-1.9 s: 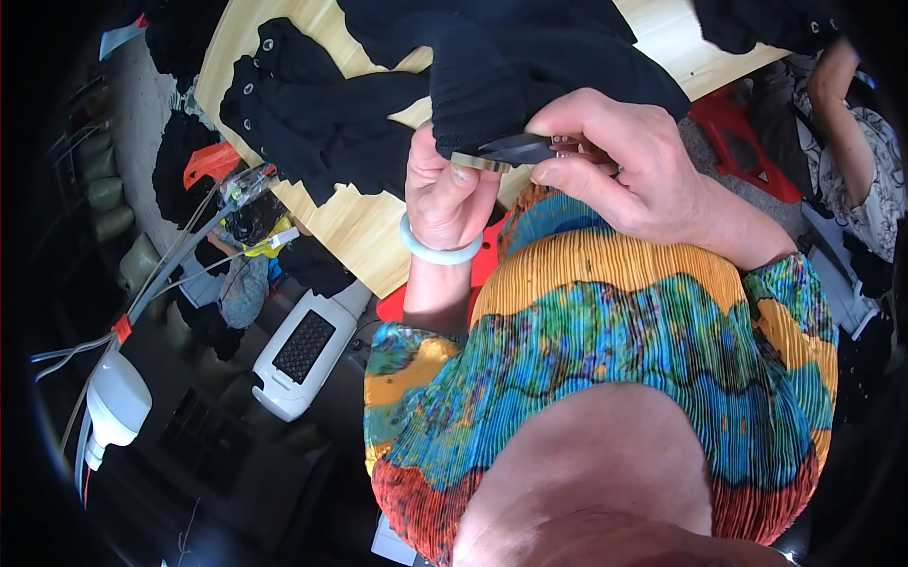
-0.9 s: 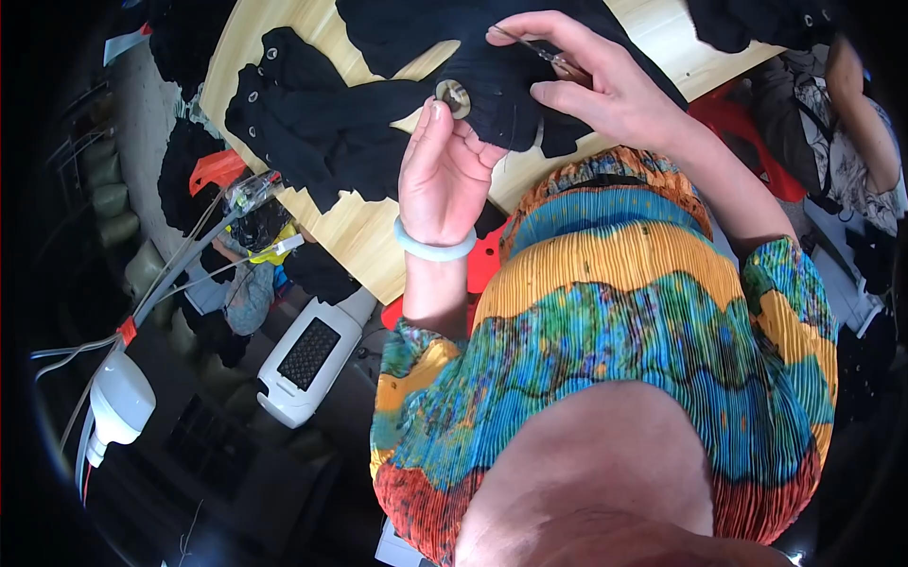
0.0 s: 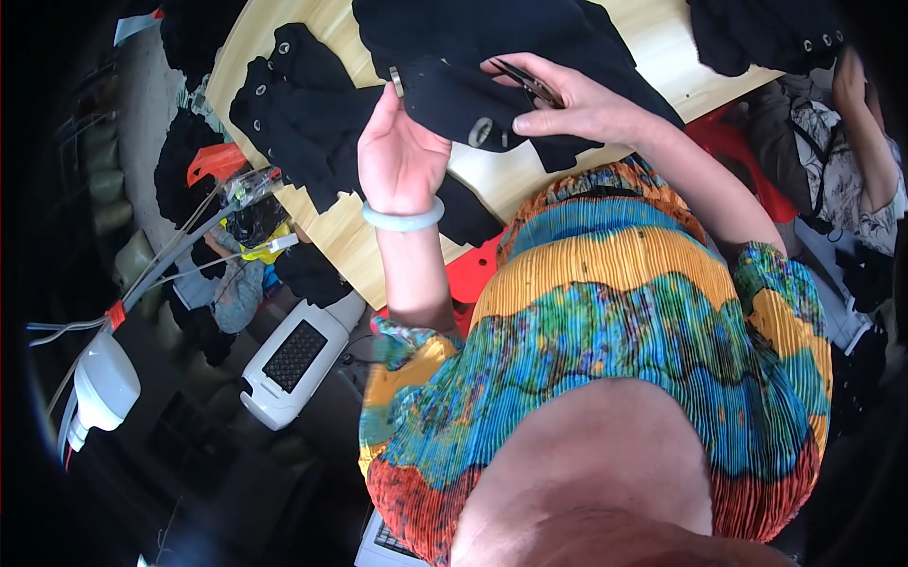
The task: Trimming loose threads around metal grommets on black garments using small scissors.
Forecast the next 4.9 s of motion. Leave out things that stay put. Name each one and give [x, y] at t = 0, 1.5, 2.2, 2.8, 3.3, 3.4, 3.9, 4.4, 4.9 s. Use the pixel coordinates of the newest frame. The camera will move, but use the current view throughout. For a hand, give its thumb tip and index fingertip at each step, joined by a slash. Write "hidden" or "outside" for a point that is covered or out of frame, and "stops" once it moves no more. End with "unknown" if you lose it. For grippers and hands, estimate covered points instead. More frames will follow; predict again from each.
thread snips: [529, 82] [545, 47] [541, 90] [548, 129] [543, 122] [547, 118] [565, 81] [596, 58] [576, 31]
black garment with buttons: [504, 50] [462, 67] [459, 50] [496, 51] [495, 47] [496, 46] [490, 31] [502, 23] [505, 27]
left hand: [389, 88]/[418, 64] [411, 148]/[444, 91] [462, 119]/[471, 92] [429, 142]/[440, 95] [443, 144]/[467, 105] [452, 121]/[469, 97] [479, 91]/[498, 69] [467, 72]/[490, 58] [434, 64]/[503, 44]
right hand: [520, 126]/[490, 66] [506, 100]/[500, 65] [530, 72]/[510, 56] [539, 155]/[543, 118] [534, 143]/[540, 113] [537, 125]/[544, 101] [544, 88]/[542, 52] [578, 87]/[553, 45] [553, 64]/[552, 66]

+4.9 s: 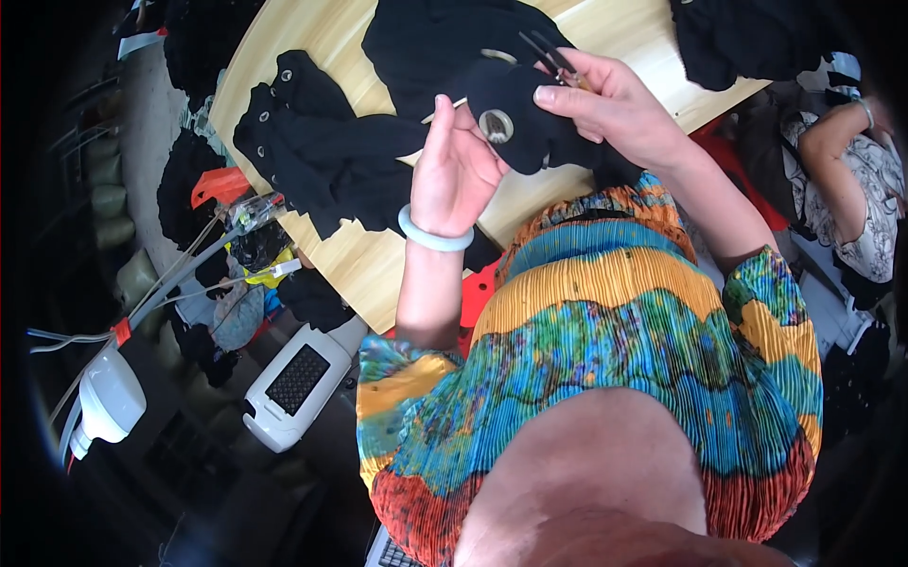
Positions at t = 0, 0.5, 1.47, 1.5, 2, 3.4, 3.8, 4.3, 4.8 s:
thread snips: [558, 65] [545, 42] [586, 81] [582, 75] [536, 157] [552, 99] [557, 58] [570, 77] [537, 147]
black garment with buttons: [494, 64] [492, 86] [484, 88] [480, 89] [493, 85] [500, 83] [502, 81] [495, 94] [493, 80]
left hand: [430, 100]/[493, 79] [447, 153]/[481, 107] [425, 152]/[457, 106] [421, 156]/[453, 108] [442, 176]/[458, 130] [401, 106]/[436, 79] [432, 115]/[493, 89] [418, 158]/[456, 108] [416, 158]/[452, 107]
right hand: [537, 98]/[537, 99] [513, 69]/[515, 63] [538, 101]/[527, 72] [546, 110]/[537, 72] [529, 183]/[536, 144] [532, 126]/[525, 113] [530, 90]/[523, 75] [533, 100]/[520, 69] [529, 178]/[532, 128]

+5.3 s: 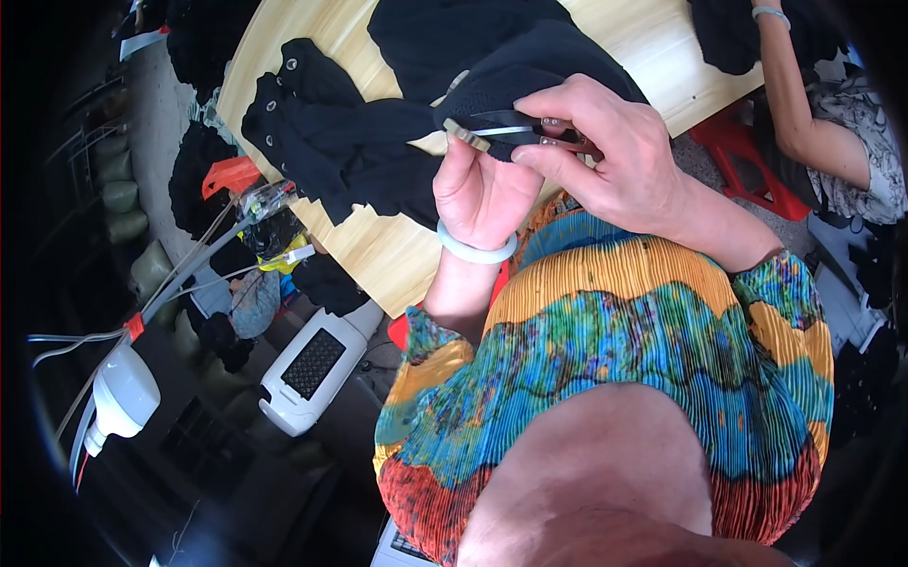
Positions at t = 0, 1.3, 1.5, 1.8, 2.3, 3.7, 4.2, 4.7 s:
thread snips: [536, 129] [539, 125] [556, 118] [586, 121] [541, 79] [543, 140] [541, 136] [578, 79]
black garment with buttons: [504, 57] [503, 53] [502, 54] [494, 55] [484, 57] [510, 64] [510, 64] [504, 72]
left hand: [426, 141]/[468, 100] [437, 133]/[465, 95] [439, 142]/[466, 91] [453, 140]/[483, 94] [463, 139]/[480, 89] [462, 155]/[480, 117] [456, 157]/[470, 116] [411, 118]/[462, 70]
right hand: [532, 156]/[536, 113] [543, 144]/[541, 107] [549, 142]/[549, 101] [545, 142]/[536, 97] [549, 77]/[525, 53] [547, 160]/[543, 124] [541, 158]/[537, 128] [562, 117]/[545, 59]

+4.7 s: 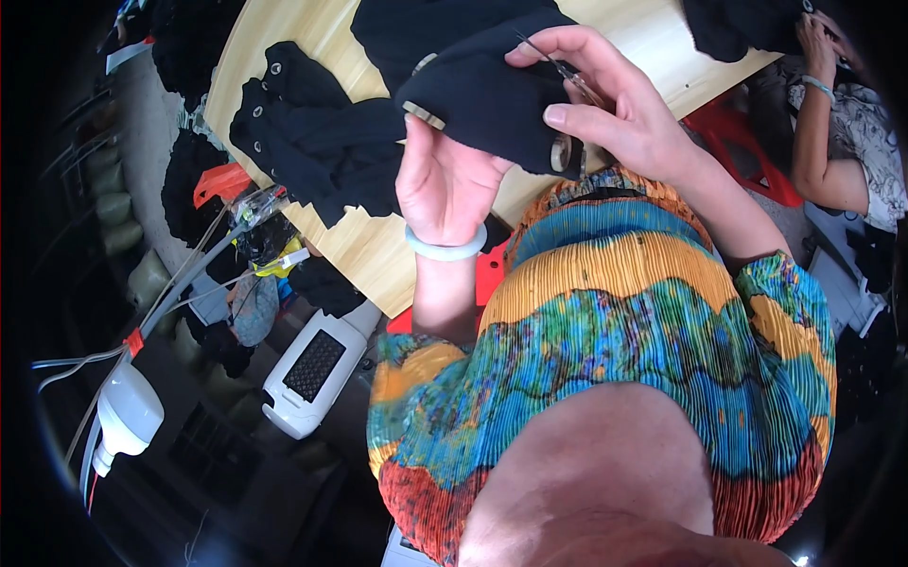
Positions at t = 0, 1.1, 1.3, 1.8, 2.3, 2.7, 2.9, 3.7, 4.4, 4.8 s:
thread snips: [566, 72] [559, 17] [584, 33] [538, 128] [595, 119] [583, 146] [574, 155] [559, 159] [579, 83] [560, 79]
black garment with buttons: [490, 68] [503, 73] [496, 76] [480, 52] [497, 69] [500, 72] [500, 73] [503, 75] [494, 71] [492, 66]
left hand: [396, 119]/[447, 67] [443, 129]/[482, 83] [420, 137]/[470, 83] [473, 133]/[489, 107] [453, 167]/[459, 104] [457, 204]/[452, 113] [463, 204]/[451, 111] [486, 188]/[469, 107] [396, 132]/[452, 73] [405, 100]/[455, 63]
right hand: [551, 112]/[531, 53] [518, 56]/[510, 19] [540, 64]/[526, 11] [537, 122]/[530, 104] [598, 140]/[587, 98] [577, 169]/[569, 122] [568, 178]/[564, 129] [557, 185]/[558, 150] [569, 108]/[531, 63] [548, 119]/[524, 82]

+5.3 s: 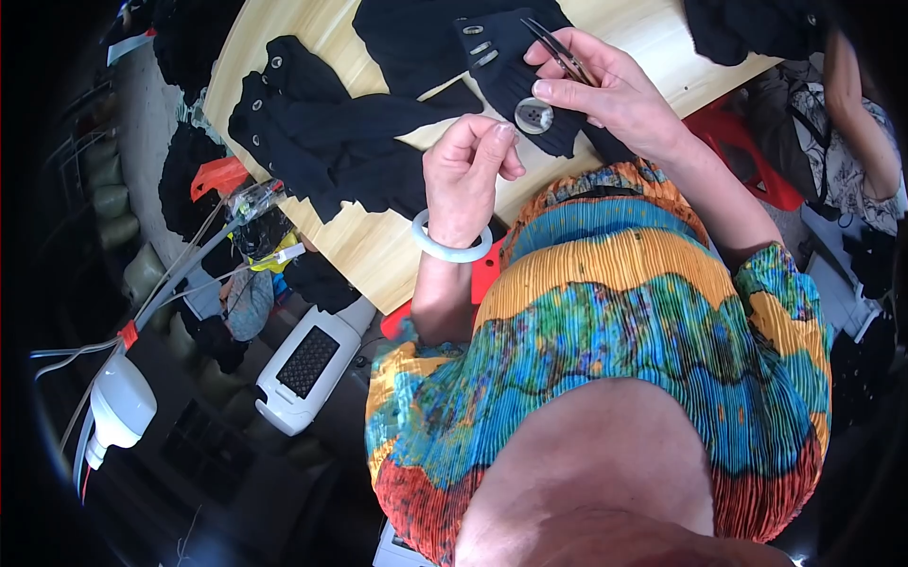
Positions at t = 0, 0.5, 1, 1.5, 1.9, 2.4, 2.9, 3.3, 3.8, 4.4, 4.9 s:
thread snips: [560, 54] [572, 51] [568, 60] [553, 76] [565, 75] [568, 76] [575, 74] [573, 77] [570, 84] [564, 101] [561, 127]
left hand: [503, 126]/[511, 136] [417, 115]/[437, 124] [522, 134]/[493, 94] [524, 120]/[516, 102] [471, 111]/[477, 109] [535, 143]/[516, 104] [517, 120]/[513, 113] [549, 137]/[546, 132] [500, 111]/[513, 116] [505, 113]/[516, 123] [526, 126]/[537, 138]
right hand: [543, 90]/[532, 60] [555, 77]/[543, 63] [547, 85]/[542, 72] [535, 103]/[530, 86] [547, 94]/[540, 84] [553, 92]/[543, 84] [563, 86]/[551, 80] [560, 84]/[550, 80] [556, 104]/[551, 97] [566, 111]/[572, 94] [562, 135]/[562, 113]

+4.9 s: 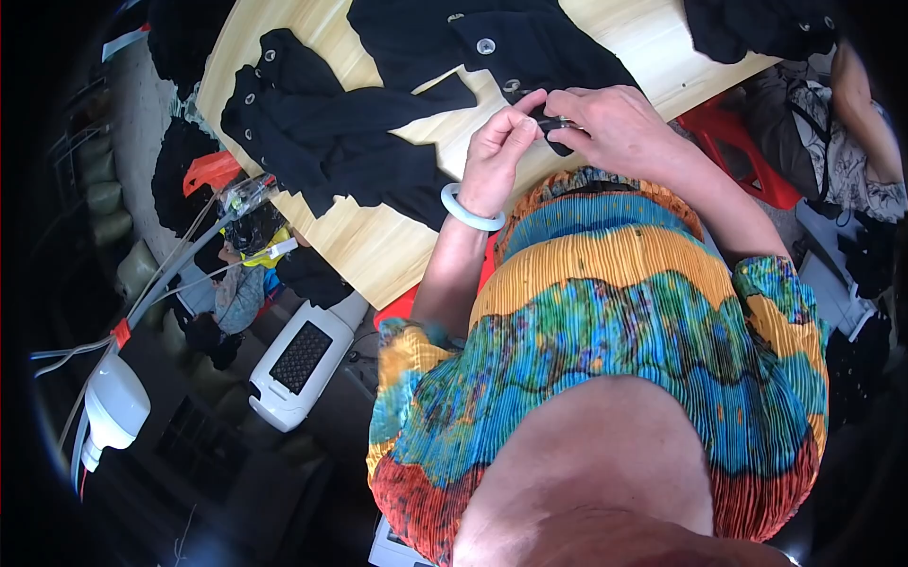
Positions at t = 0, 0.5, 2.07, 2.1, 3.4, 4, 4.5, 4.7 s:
thread snips: [562, 123] [580, 82] [590, 86] [591, 88] [584, 82] [591, 96] [585, 107] [582, 84]
black garment with buttons: [497, 50] [497, 50] [497, 50] [497, 50] [497, 50] [512, 65] [516, 67] [511, 76]
left hand: [527, 121]/[537, 134] [475, 110]/[490, 130] [459, 121]/[466, 133] [457, 119]/[465, 131] [479, 162]/[465, 147] [542, 123]/[537, 121] [542, 95]/[528, 100] [504, 73]/[503, 79]
right hand: [562, 131]/[563, 109] [572, 81]/[580, 97] [565, 97]/[572, 91] [565, 99]/[571, 93] [583, 88]/[587, 87] [579, 103]/[587, 94] [569, 122]/[582, 110] [560, 103]/[569, 96]

